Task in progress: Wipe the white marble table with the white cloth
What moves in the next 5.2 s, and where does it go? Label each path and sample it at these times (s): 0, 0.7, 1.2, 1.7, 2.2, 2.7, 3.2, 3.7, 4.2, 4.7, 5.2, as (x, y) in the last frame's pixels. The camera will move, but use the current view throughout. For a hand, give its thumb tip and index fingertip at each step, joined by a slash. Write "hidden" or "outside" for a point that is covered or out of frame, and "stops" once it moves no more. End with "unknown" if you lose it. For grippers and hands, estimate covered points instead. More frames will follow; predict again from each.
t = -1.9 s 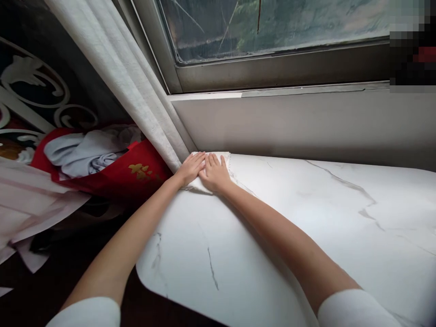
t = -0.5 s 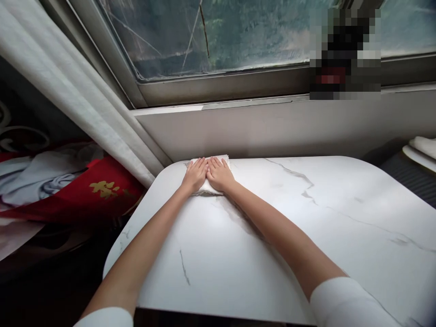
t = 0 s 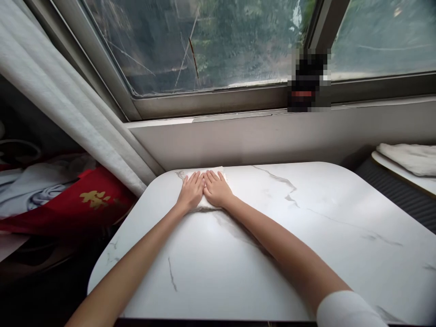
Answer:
folded white cloth: (205, 190) (227, 236) (232, 179) (260, 235) (275, 207) (273, 176) (328, 264) (305, 196) (298, 179) (399, 271) (356, 196)
left hand: (203, 181)/(204, 174) (223, 220)/(225, 203) (230, 171)/(231, 163) (257, 220)/(254, 202) (273, 194)/(270, 182) (272, 168)/(269, 161) (332, 249)/(316, 219) (304, 185)/(297, 173) (302, 171)/(293, 163) (412, 260)/(381, 226) (362, 187)/(348, 174)
right hand: (204, 186)/(204, 173) (226, 223)/(224, 203) unknown

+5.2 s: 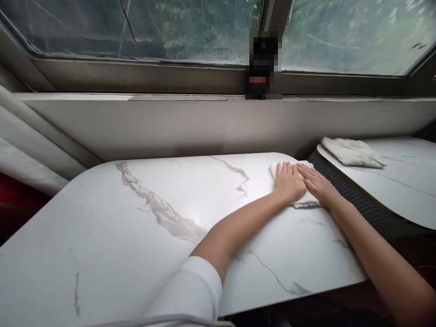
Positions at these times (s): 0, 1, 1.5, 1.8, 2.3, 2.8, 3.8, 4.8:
folded white cloth: (298, 185) (289, 264) (247, 175) (240, 168) (224, 260) (194, 190) (165, 292) (151, 210)
left hand: (302, 177)/(294, 165) (296, 258)/(291, 227) (247, 161)/(245, 155) (240, 157)/(239, 152) (228, 237)/(234, 213) (193, 173)/(196, 165) (177, 272)/(185, 235) (152, 192)/(162, 180)
right hand: (304, 178)/(293, 166) (297, 262)/(294, 231) (248, 169)/(247, 158) (242, 164)/(241, 155) (227, 255)/(225, 222) (190, 185)/(193, 168) (165, 298)/(155, 253) (143, 206)/(154, 183)

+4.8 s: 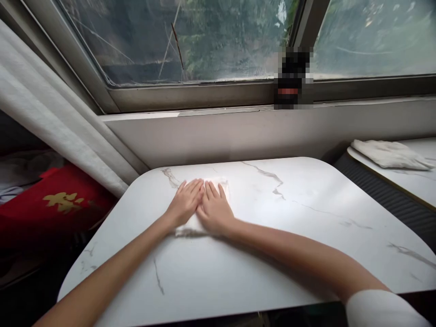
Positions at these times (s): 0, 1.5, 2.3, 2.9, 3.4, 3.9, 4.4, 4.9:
folded white cloth: (200, 209) (119, 281) (190, 178) (215, 284) (231, 175) (255, 221) (292, 217) (266, 171)
left hand: (200, 193)/(204, 183) (107, 265)/(122, 237) (187, 170)/(190, 163) (214, 273)/(220, 237) (234, 168)/(232, 161) (258, 208)/(251, 190) (300, 209)/(291, 189) (271, 165)/(268, 156)
right hand: (196, 205)/(200, 185) (88, 307)/(111, 248) (190, 172)/(193, 162) (215, 275)/(208, 237) (235, 165)/(231, 159) (257, 204)/(249, 189) (295, 201)/(284, 186) (270, 164)/(265, 158)

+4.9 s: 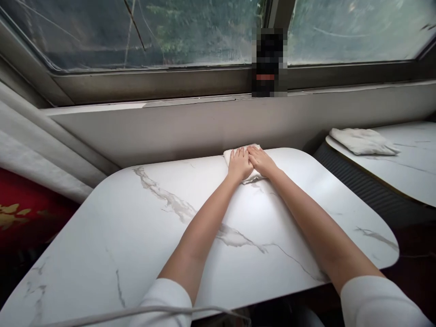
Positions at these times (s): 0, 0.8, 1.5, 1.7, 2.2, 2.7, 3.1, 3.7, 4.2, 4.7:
folded white cloth: (247, 164) (317, 215) (307, 176) (326, 207) (316, 221) (269, 164) (272, 192) (243, 193) (230, 171) (225, 264)
left hand: (250, 158)/(248, 150) (332, 210)/(316, 186) (319, 169)/(307, 157) (342, 200)/(326, 179) (333, 217)/(323, 189) (275, 158)/(267, 148) (276, 185)/(270, 170) (240, 179)/(240, 168) (228, 159)/(227, 153) (229, 246)/(226, 216)
right hand: (250, 158)/(246, 151) (325, 200)/(310, 183) (314, 163)/(301, 157) (333, 194)/(320, 179) (320, 206)/(311, 188) (274, 153)/(265, 149) (276, 182)/(269, 170) (240, 185)/(239, 170) (232, 165)/(231, 154) (219, 258)/(213, 220)

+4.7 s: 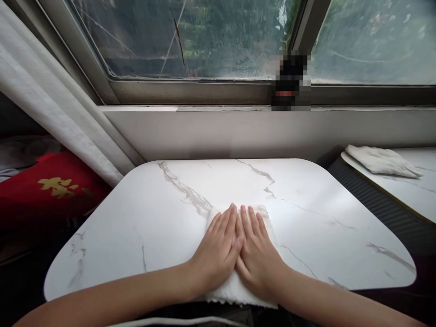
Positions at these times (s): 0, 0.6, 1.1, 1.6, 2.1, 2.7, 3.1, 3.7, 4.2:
folded white cloth: (238, 254) (211, 170) (194, 244) (184, 188) (158, 185) (107, 238) (159, 174) (163, 258) (199, 174)
left hand: (243, 239)/(240, 212) (208, 155)/(210, 152) (194, 222)/(203, 204) (183, 176)/(188, 168) (154, 175)/(162, 168) (102, 221)/(117, 202) (155, 163)/(160, 158) (167, 239)/(170, 213) (195, 166)/(199, 158)
right hand: (233, 249)/(230, 214) (207, 165)/(211, 154) (195, 230)/(198, 203) (183, 181)/(186, 167) (153, 180)/(160, 166) (92, 240)/(106, 208) (150, 171)/(159, 158) (162, 257)/(160, 222) (199, 169)/(198, 159)

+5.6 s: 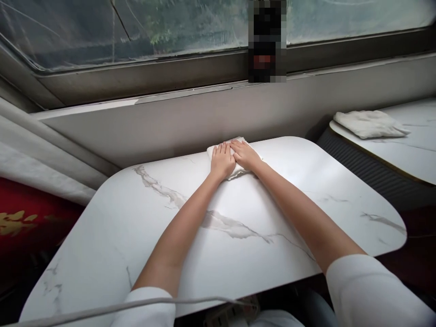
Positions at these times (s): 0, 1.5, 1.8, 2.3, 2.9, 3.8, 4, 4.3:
folded white cloth: (231, 159) (290, 188) (350, 231) (300, 155) (316, 184) (256, 156) (261, 168) (260, 233)
left hand: (231, 154)/(227, 144) (295, 178)/(284, 162) (366, 227)/(348, 198) (303, 147)/(296, 139) (321, 175)/(312, 160) (255, 145)/(254, 140) (258, 159)/(257, 149) (259, 220)/(259, 196)
right hand: (235, 153)/(229, 143) (297, 180)/(286, 164) (366, 225)/(352, 198) (304, 149)/(295, 139) (323, 179)/(313, 161) (259, 149)/(255, 140) (267, 158)/(259, 150) (263, 228)/(255, 200)

